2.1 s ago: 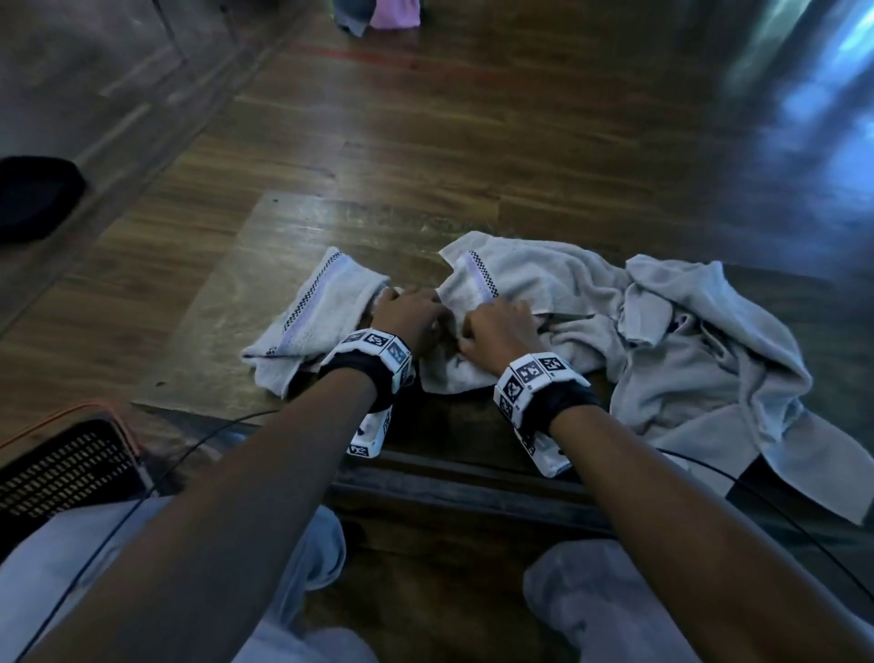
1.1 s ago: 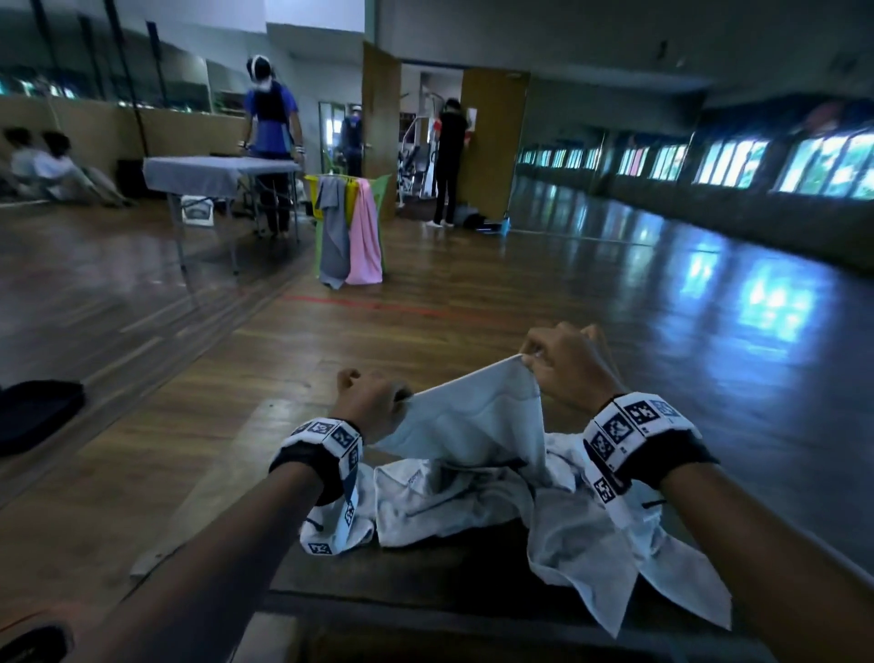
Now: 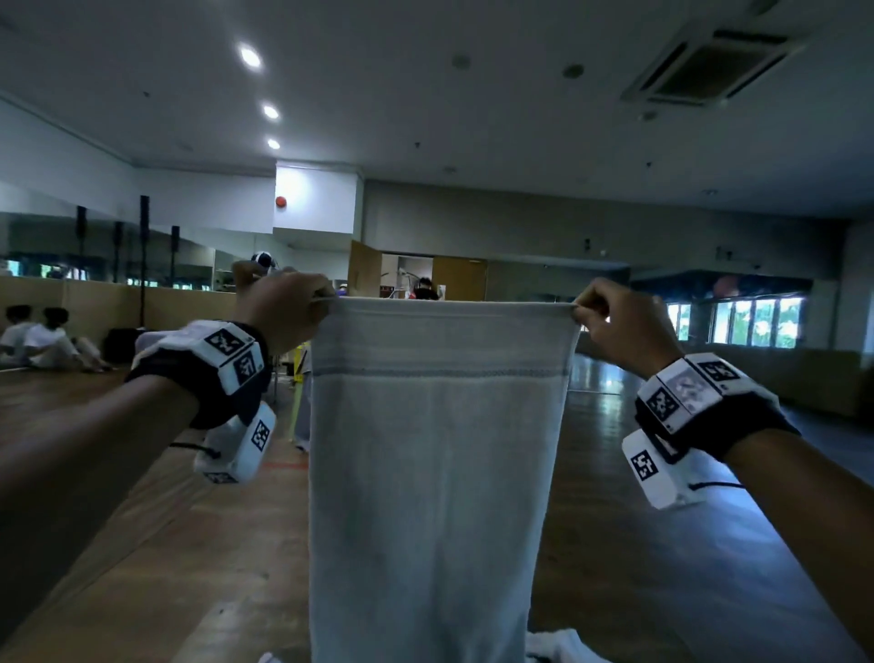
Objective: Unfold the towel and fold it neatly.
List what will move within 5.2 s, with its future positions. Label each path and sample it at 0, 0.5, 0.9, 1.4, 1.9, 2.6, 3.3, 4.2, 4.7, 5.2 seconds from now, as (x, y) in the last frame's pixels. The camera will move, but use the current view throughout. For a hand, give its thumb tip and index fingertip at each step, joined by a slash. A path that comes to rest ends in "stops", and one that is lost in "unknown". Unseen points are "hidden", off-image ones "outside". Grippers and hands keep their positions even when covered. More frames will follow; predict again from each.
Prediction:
white towel with checkered stripe: (432, 506) (433, 514) (427, 532) (418, 646) outside outside outside outside outside outside
left hand: (324, 303)/(326, 305) (314, 285)/(318, 286) (325, 373)/(335, 381) (331, 498)/(326, 510) outside outside outside (321, 578)/(311, 587) outside outside
right hand: (574, 310)/(576, 313) (572, 296)/(566, 297) (534, 376)/(532, 376) (521, 510)/(515, 513) outside outside outside (551, 596)/(550, 597) outside outside

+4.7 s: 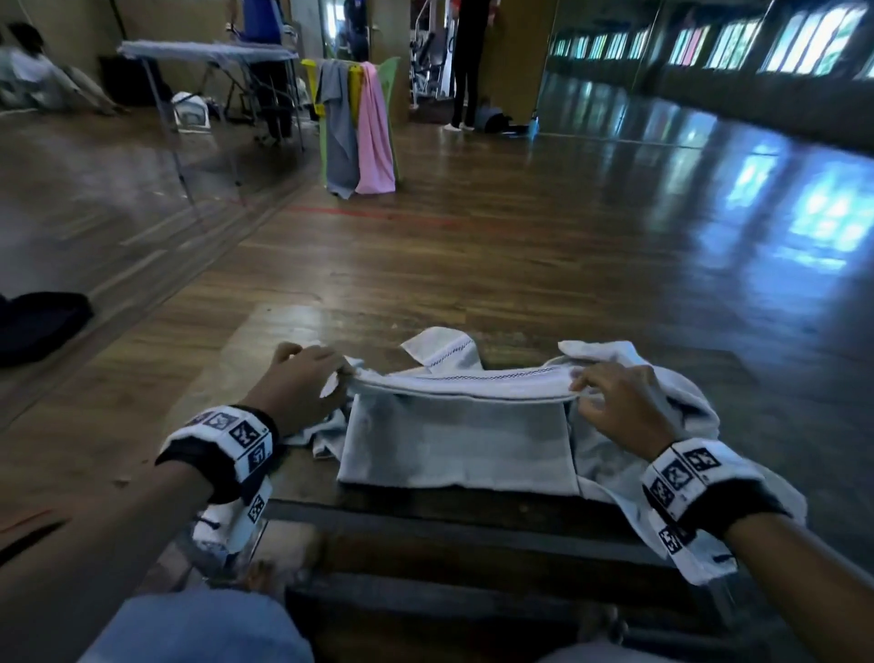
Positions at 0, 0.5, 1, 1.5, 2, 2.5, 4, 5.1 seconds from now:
white towel with checkered stripe: (459, 431) (456, 438) (458, 441) (459, 440) (454, 425) (459, 472) (460, 472) (466, 474)
left hand: (343, 380)/(345, 384) (340, 481)/(343, 474) (348, 491)/(350, 486) (336, 508)/(345, 485) (334, 415)/(335, 401) (345, 411)/(340, 419) (382, 402)/(381, 405) (402, 407)/(401, 406)
right hand: (582, 404)/(575, 397) (580, 491)/(573, 481) (573, 508)/(569, 482) (578, 498)/(571, 481) (602, 435)/(597, 421) (583, 422)/(582, 435) (541, 413)/(541, 415) (536, 419)/(534, 422)

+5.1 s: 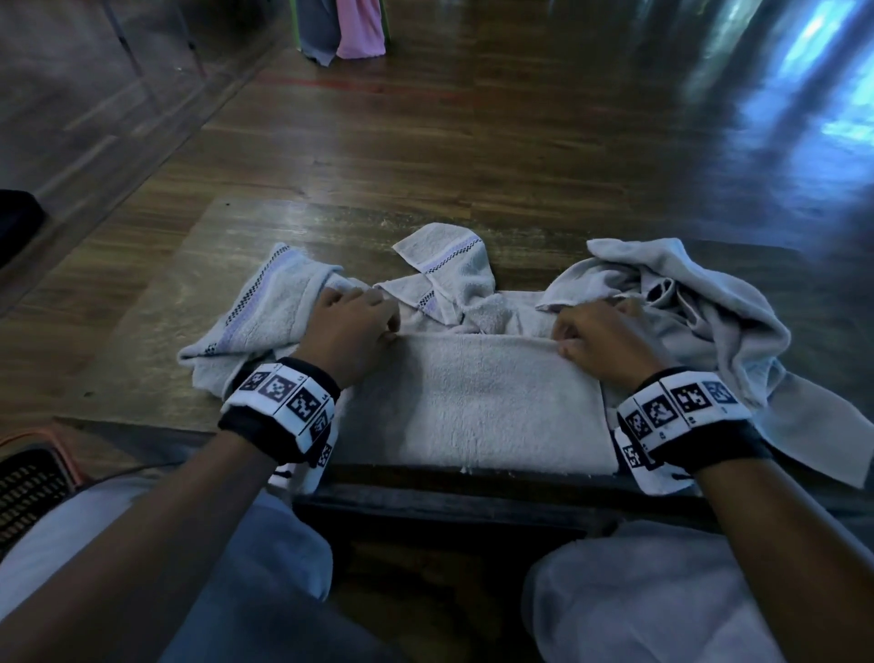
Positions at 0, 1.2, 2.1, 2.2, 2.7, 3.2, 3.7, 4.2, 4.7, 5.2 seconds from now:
white towel with checkered stripe: (472, 403) (435, 369) (440, 376) (437, 371) (376, 362) (355, 368) (357, 370) (358, 365) (451, 355) (472, 404)
left hand: (394, 326)/(393, 324) (474, 415)/(481, 397) (543, 464)/(544, 448) (528, 462)/(535, 432) (400, 411)/(396, 406) (277, 393)/(279, 412) (286, 386)/(267, 391) (292, 376)/(280, 383) (373, 284)/(374, 285) (417, 333)/(424, 328)
right hand: (558, 338)/(556, 341) (565, 337)/(557, 336) (576, 334)/(577, 335) (573, 331)/(568, 324) (506, 308)/(484, 288) (333, 276)/(335, 278) (325, 289)/(332, 286) (338, 284)/(342, 277) (524, 275)/(511, 263) (510, 336)/(511, 332)

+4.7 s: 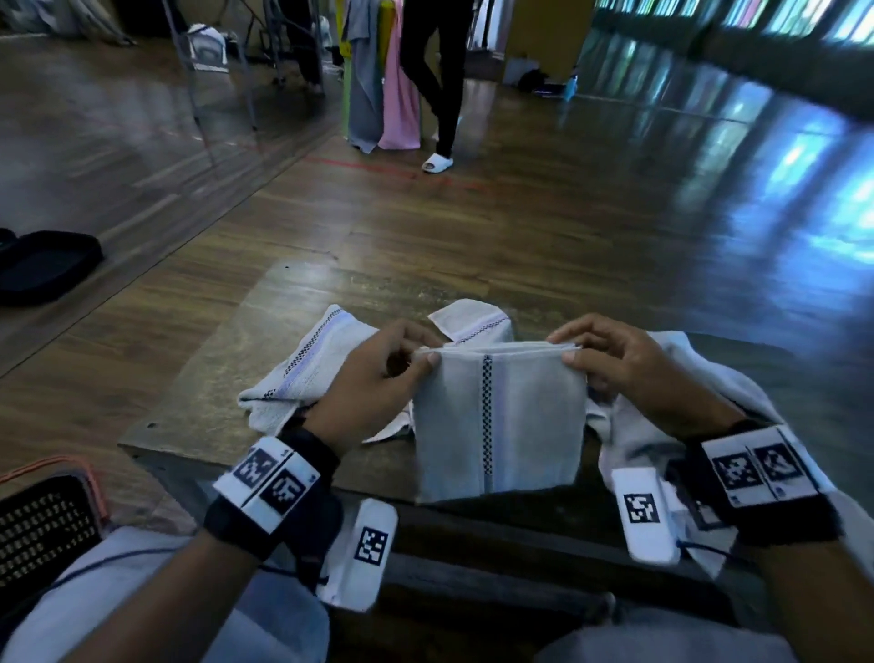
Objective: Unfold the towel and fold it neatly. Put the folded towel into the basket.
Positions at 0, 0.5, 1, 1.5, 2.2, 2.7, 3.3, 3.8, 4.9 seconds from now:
white towel with checkered stripe: (497, 418) (499, 468) (499, 473) (500, 468) (500, 467) (501, 468) (495, 466) (495, 466) outside
left hand: (437, 352)/(438, 353) (454, 397)/(460, 393) (468, 396)/(463, 398) (458, 398)/(450, 399) (487, 470)/(470, 435) (476, 471)/(450, 414) (451, 445)/(427, 416) (430, 437)/(424, 398) outside
right hand: (561, 356)/(551, 345) (537, 407)/(537, 404) (536, 416)/(549, 410) (535, 409)/(547, 404) (512, 462)/(526, 413) (530, 450)/(550, 410) (528, 444)/(548, 471) (556, 446)/(560, 419) (14, 427)/outside

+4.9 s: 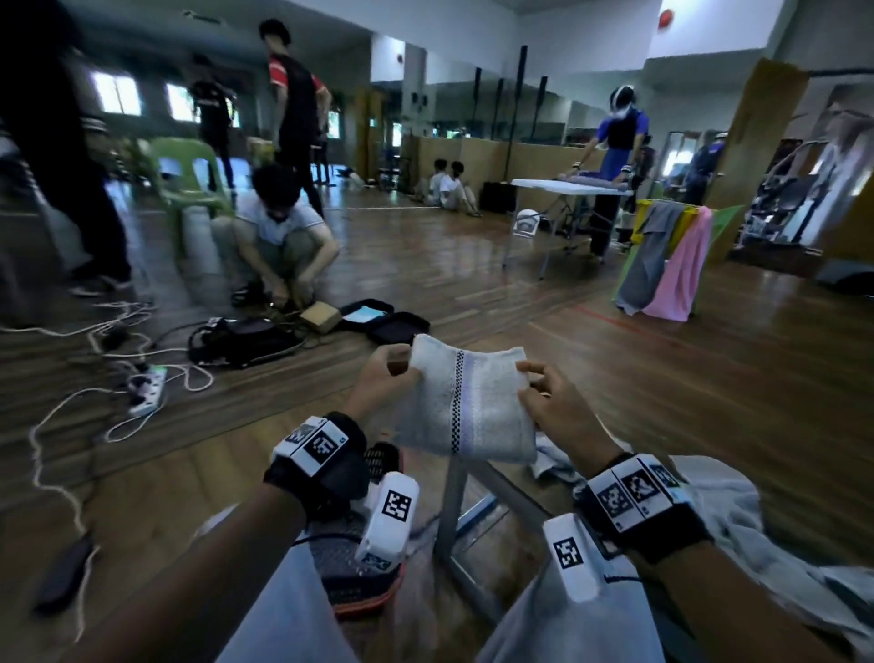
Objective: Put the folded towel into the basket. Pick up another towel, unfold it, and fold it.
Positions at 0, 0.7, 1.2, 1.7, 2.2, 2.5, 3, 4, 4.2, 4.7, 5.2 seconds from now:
white towel with checkered stripe: (467, 401) (336, 493) (336, 521) (343, 515) (345, 518) (344, 510) (344, 510) (344, 510) (344, 510) (344, 510) hidden
white towel with checkered stripe: (557, 461) (557, 461) (557, 461) (557, 461) (557, 461) (557, 461) (557, 461) (557, 461) (557, 461) (576, 455) (584, 442)
left hand: (421, 367)/(415, 348) (299, 478)/(299, 467) (312, 515)/(312, 506) (319, 507)/(321, 494) (335, 516)/(331, 499) (327, 521)/(327, 516) (351, 387)/(342, 383) (565, 438)/(556, 435) (553, 461)/(546, 459) (534, 465)/(535, 464) (526, 401)/(524, 399)
right hand: (521, 389)/(513, 369) (376, 472)/(368, 463) (363, 513)/(362, 505) (365, 510)/(368, 501) (353, 522)/(362, 504) (353, 520)/(358, 521) (374, 397)/(382, 397) (623, 464)/(629, 469) (613, 477)/(612, 474) (602, 493)/(595, 473) (641, 407)/(634, 407)

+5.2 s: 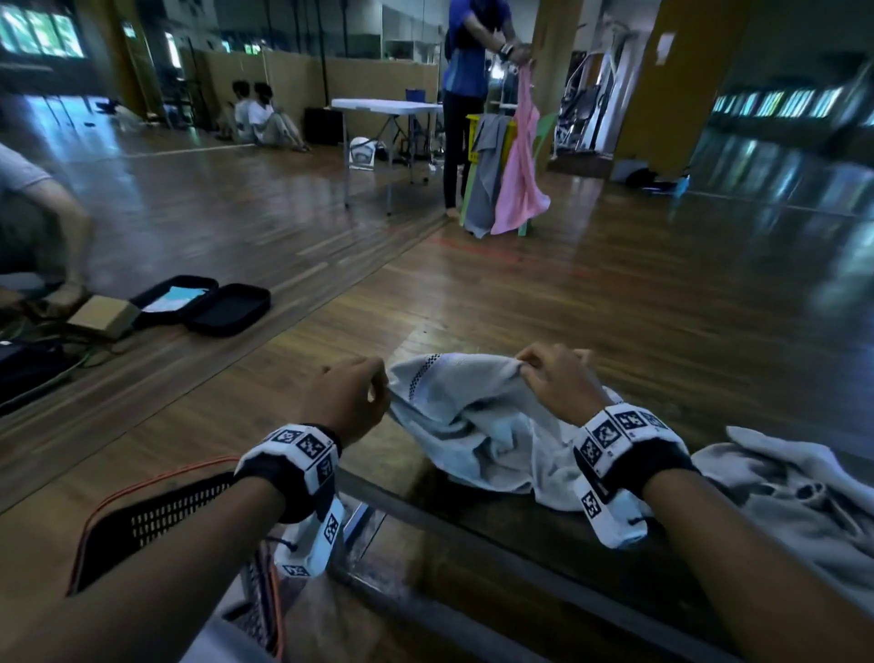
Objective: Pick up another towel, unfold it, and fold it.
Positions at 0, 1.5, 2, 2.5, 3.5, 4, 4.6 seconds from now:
white towel with checkered stripe: (467, 417) (583, 474) (549, 458) (586, 360) (636, 269) (573, 363) (544, 480)
left hand: (386, 391)/(383, 391) (546, 442)/(549, 438) (492, 391)/(468, 395) (469, 169)/(452, 189) outside (492, 131)/(500, 133) (434, 480)/(442, 482)
right hand: (521, 359)/(513, 360) (647, 434)/(637, 439) (682, 455)/(675, 451) (871, 232)/(865, 227) outside (812, 149)/(796, 149) (645, 553)/(636, 560)

